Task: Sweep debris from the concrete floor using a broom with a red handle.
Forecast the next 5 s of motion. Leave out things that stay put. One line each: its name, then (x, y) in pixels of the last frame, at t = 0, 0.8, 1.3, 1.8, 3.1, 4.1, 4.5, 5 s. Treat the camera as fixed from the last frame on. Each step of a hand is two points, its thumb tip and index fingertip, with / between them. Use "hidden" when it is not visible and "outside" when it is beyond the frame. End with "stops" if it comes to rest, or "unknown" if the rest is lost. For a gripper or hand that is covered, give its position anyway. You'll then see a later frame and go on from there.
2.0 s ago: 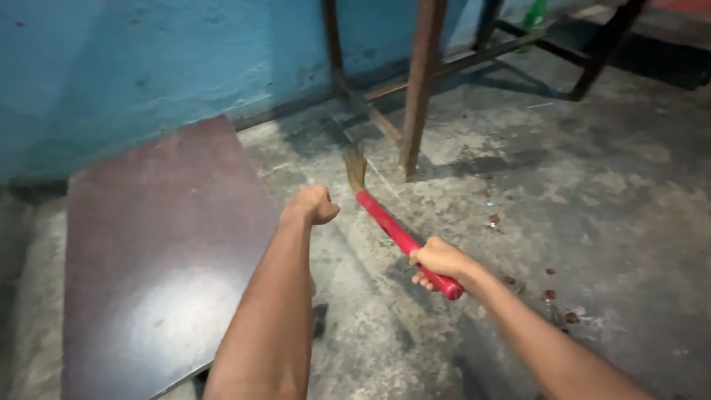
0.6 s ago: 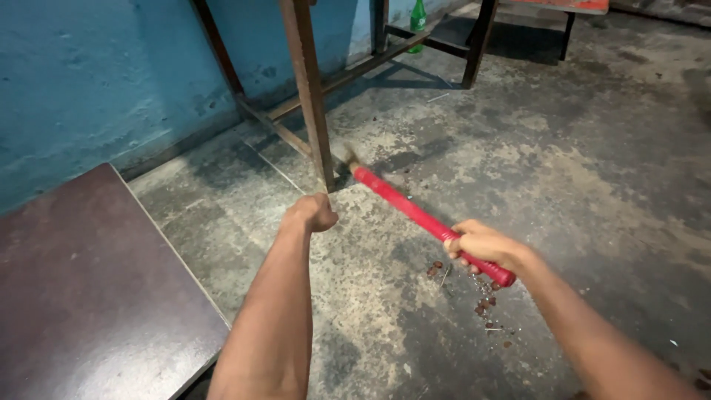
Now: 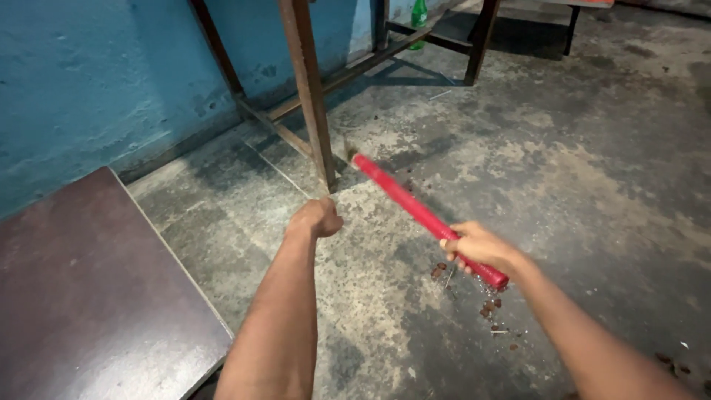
red-handled broom: (413, 208) (410, 230) (417, 215) (438, 205) (413, 226) (455, 255) (436, 241) (481, 287)
left hand: (335, 221)/(333, 218) (339, 223)/(337, 218) (342, 214)/(338, 207) (333, 221)/(330, 213) (351, 204)/(350, 203) (370, 218)/(365, 205) (360, 222)/(351, 210) (339, 263)/(339, 284)
right hand: (443, 246)/(441, 243) (440, 266)/(437, 256) (445, 259)/(442, 243) (459, 250)/(461, 245) (462, 278)/(464, 269) (492, 312)/(494, 309) (473, 332)/(471, 308) (560, 398)/(550, 375)

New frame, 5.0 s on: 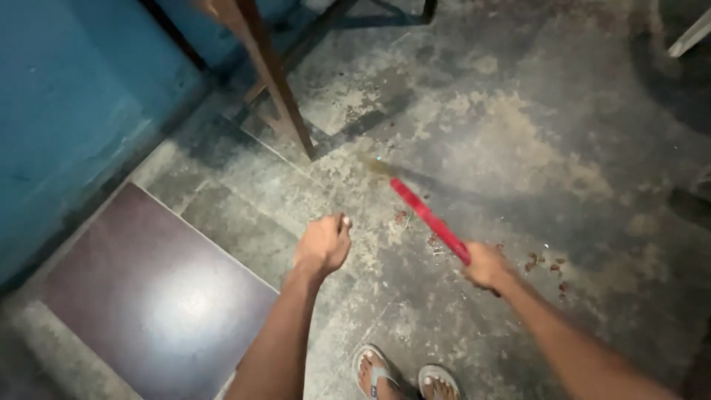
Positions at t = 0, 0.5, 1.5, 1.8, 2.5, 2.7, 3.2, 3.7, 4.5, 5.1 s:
red-handled broom: (428, 218) (394, 221) (374, 240) (414, 247) (408, 243) (394, 260) (475, 241) (410, 248) (470, 231) (375, 271)
scattered brown debris: (442, 242) (442, 242) (442, 242) (442, 242) (442, 242) (442, 242) (440, 233) (440, 233) (433, 238) (426, 234)
left hand: (346, 224)/(347, 233) (340, 240)/(337, 232) (349, 247)/(343, 237) (353, 252)/(346, 244) (363, 258)/(356, 250) (367, 260)/(361, 251) (370, 261)/(361, 253) (374, 259)/(367, 251) (363, 262)/(356, 255) (363, 267)/(352, 260)
right hand: (465, 269)/(463, 259) (426, 278)/(423, 245) (412, 298)/(406, 270) (455, 307)/(448, 281) (443, 304)/(436, 276) (438, 320)/(435, 287) (504, 296)/(501, 272) (440, 304)/(434, 273) (484, 274)/(487, 253) (414, 318)/(409, 289)

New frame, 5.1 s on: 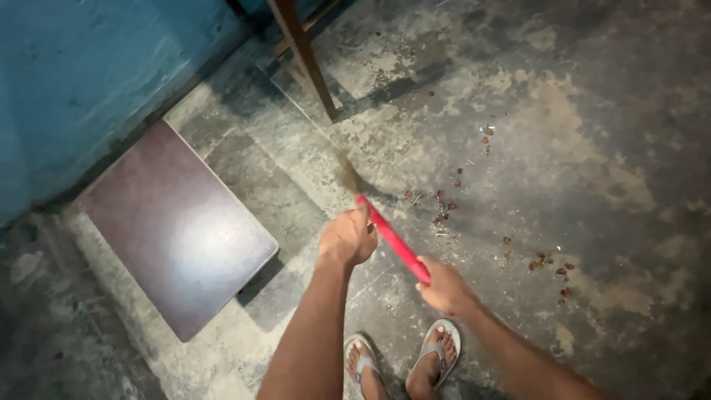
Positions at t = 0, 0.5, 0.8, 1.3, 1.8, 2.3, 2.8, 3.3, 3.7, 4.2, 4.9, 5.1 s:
red-handled broom: (389, 233) (479, 212) (422, 220) (417, 254) (419, 234) (402, 273) (461, 254) (411, 302) (492, 293) (444, 313) (526, 312) (501, 313)
scattered brown debris: (447, 207) (433, 213) (433, 206) (433, 206) (433, 206) (433, 206) (448, 197) (454, 207) (464, 210) (500, 223) (506, 227) (518, 230)
left hand: (373, 228)/(364, 218) (360, 240)/(353, 232) (376, 241)/(370, 227) (359, 247)/(356, 237) (345, 253)/(343, 242) (352, 258)/(349, 245) (357, 264)/(355, 249) (372, 283)/(371, 268) (385, 292)/(383, 278) (399, 302)/(394, 283) (411, 314)/(406, 295) (416, 318)/(413, 298)
right hand: (418, 286)/(420, 257) (485, 267)/(497, 245) (435, 282)/(439, 253) (450, 315)/(450, 294) (438, 303)/(444, 269) (435, 332)/(431, 309) (479, 317)/(487, 285) (464, 363)/(449, 331) (525, 359)/(524, 327) (494, 389)/(483, 352) (559, 386)/(558, 347) (535, 399)/(531, 350)

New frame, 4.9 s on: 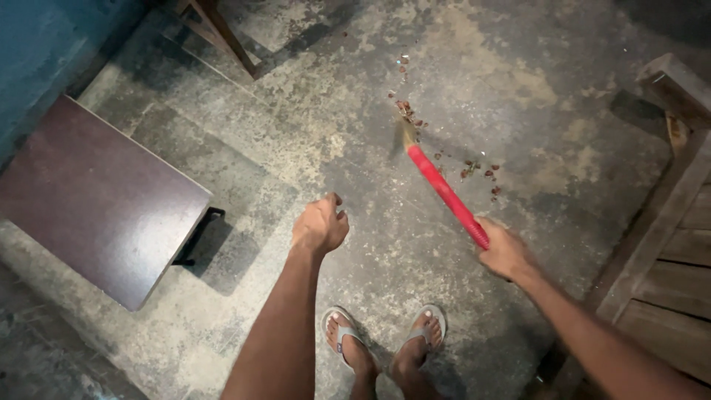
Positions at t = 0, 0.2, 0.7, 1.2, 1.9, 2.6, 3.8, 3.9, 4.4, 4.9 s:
red-handled broom: (447, 194) (424, 196) (440, 226) (442, 197) (400, 254) (353, 267) (408, 292) (411, 303) (512, 283) (470, 288)
scattered brown debris: (413, 118) (419, 112) (419, 112) (422, 110) (427, 104) stops
left hand: (342, 213)/(337, 200) (347, 214)/(343, 201) (348, 219)/(344, 207) (349, 217)/(346, 204) (322, 230)/(319, 218) (318, 254)/(314, 240) (366, 262)/(361, 247) (375, 263)/(370, 247) (390, 271)/(384, 254) (407, 270)/(401, 253)
right hand: (481, 247)/(476, 215) (460, 258)/(453, 222) (493, 274)/(477, 252) (465, 263)/(468, 231) (446, 311)/(438, 284) (392, 332)/(383, 298) (468, 357)/(453, 322) (471, 362)/(453, 330) (545, 355)/(539, 320) (519, 354)/(511, 320)

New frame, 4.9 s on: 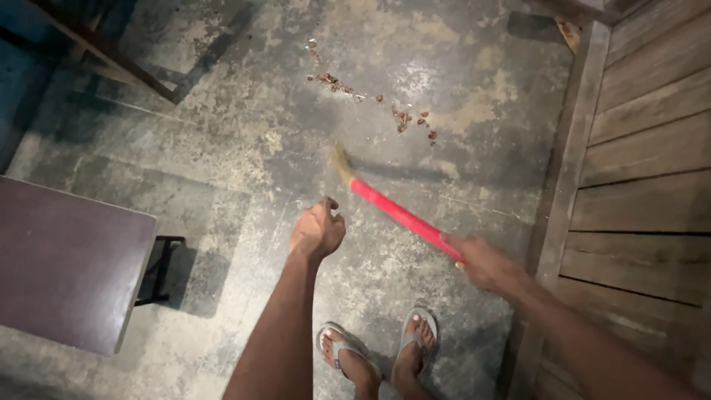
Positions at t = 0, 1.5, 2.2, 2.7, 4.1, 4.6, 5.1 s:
red-handled broom: (402, 216) (346, 154) (329, 130) (358, 71) (396, 136) (363, 181) (290, 178)
left hand: (337, 216)/(332, 205) (263, 189)/(259, 180) (216, 164)/(214, 157) (269, 91)/(270, 83) (362, 74)/(373, 71) (355, 90)/(367, 85) (286, 50)/(301, 48)
right hand: (460, 257)/(444, 230) (389, 216)/(383, 186) (369, 182)/(368, 157) (377, 132)/(382, 129) (345, 149)/(348, 157) (312, 187)/(306, 188) (249, 167)/(248, 171)

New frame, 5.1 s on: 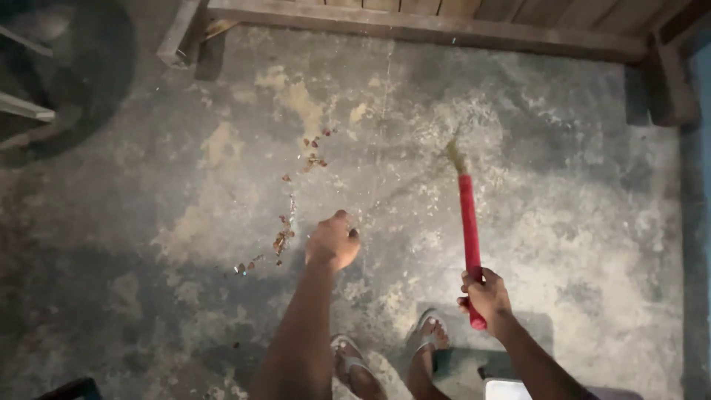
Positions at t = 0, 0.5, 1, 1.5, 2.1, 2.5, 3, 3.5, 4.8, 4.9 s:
red-handled broom: (470, 229) (377, 266) (401, 232) (443, 238) (401, 237) (478, 228) (409, 225) (492, 202) (484, 182) (505, 183)
left hand: (354, 231)/(345, 219) (343, 263)/(335, 253) (337, 253)/(330, 242) (344, 251)/(337, 238) (348, 246)/(342, 232) (357, 240)/(350, 225) (361, 233)/(354, 219) (381, 208)/(375, 194) (376, 180)/(368, 170) (376, 180)/(368, 170)
right hand: (465, 272)/(464, 275) (388, 310)/(392, 310) (420, 297)/(420, 276) (446, 286)/(453, 282) (427, 297)/(425, 277) (479, 280)/(489, 264) (427, 277)/(426, 258) (491, 257)/(495, 243) (487, 244)/(493, 225) (500, 237)/(509, 220)

